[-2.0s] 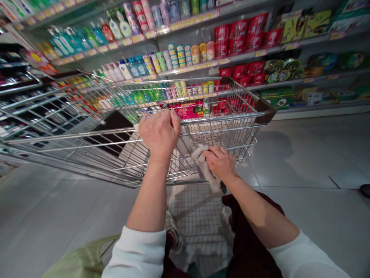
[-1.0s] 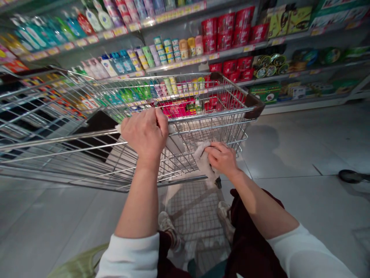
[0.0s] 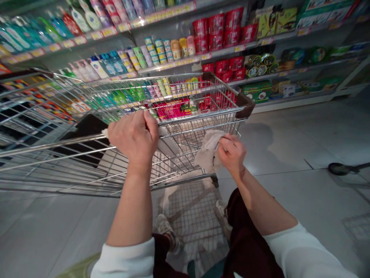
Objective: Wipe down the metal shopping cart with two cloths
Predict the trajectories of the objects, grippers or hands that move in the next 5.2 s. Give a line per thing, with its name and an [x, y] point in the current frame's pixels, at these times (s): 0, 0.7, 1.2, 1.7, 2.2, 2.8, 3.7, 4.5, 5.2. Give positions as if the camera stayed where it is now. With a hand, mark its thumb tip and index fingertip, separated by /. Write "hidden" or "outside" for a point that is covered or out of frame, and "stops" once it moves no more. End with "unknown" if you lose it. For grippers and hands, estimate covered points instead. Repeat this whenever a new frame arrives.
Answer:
grey cloth: [209, 151] [210, 157] [212, 150] [220, 146] [219, 154] [224, 145] [197, 153] [177, 155] [180, 162]
left hand: [147, 115]/[151, 127] [147, 115]/[150, 126] [146, 114]/[148, 127] [145, 115]/[149, 127] [147, 114]/[147, 127] [146, 113]/[146, 128] [148, 114]/[151, 126] [149, 115]/[154, 126] [110, 121]/[116, 132]
right hand: [221, 143]/[213, 140] [218, 146]/[212, 144] [222, 140]/[218, 139] [233, 134]/[229, 133] [228, 142]/[225, 140] [237, 132]/[235, 133] [205, 144]/[201, 142] [184, 146]/[179, 141] [186, 151]/[189, 152]

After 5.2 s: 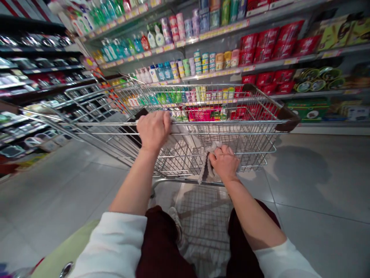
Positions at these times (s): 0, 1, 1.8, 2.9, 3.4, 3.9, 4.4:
grey cloth: [206, 161] [229, 156] [229, 158] [228, 153] [220, 158] [215, 159] [206, 159]
cream polka-dot cloth: hidden [132, 130] [159, 130] [166, 141] [168, 141] stops
left hand: [167, 113]/[165, 122] [161, 114]/[164, 123] [156, 100]/[157, 112] [175, 119]/[174, 125] unknown
right hand: [213, 152]/[216, 153] [235, 146]/[236, 145] [236, 148]/[237, 146] [235, 141]/[237, 142] [226, 146]/[228, 148] [218, 144]/[221, 145] [211, 140]/[213, 139]

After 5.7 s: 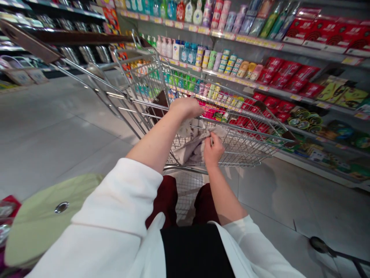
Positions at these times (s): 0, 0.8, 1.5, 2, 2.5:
grey cloth: [194, 148] [187, 153] [186, 150] [191, 154] [208, 141]
right hand: [208, 140]/[208, 137] [197, 143]/[199, 142] [190, 141]/[192, 138] [207, 144]/[203, 140] [209, 116]/[208, 122]

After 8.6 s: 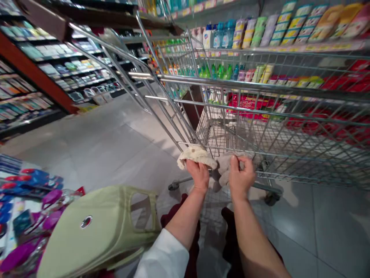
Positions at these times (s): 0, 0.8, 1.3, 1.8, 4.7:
grey cloth: [225, 168] [233, 168] [232, 167] [233, 170] [238, 176]
cream polka-dot cloth: [195, 156] [195, 149] [202, 158] [205, 164] [213, 156]
left hand: [198, 159]/[197, 158] [203, 150]/[199, 146] [205, 156]/[202, 153] [209, 160]/[207, 159] [214, 156]/[214, 150]
right hand: [237, 157]/[238, 161] [244, 154]/[247, 156] [243, 153]/[247, 156] [242, 153]/[246, 154] [241, 158]/[243, 159]

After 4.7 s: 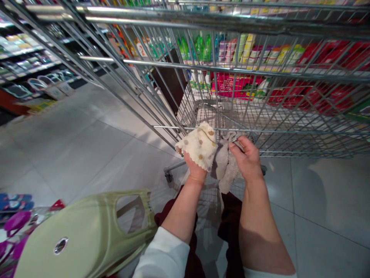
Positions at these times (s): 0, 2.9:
grey cloth: [227, 164] [244, 174]
cream polka-dot cloth: [199, 145] [225, 147]
left hand: [200, 145]/[200, 138] [232, 154]/[231, 143]
right hand: [229, 143]/[230, 144] [244, 151]/[241, 148]

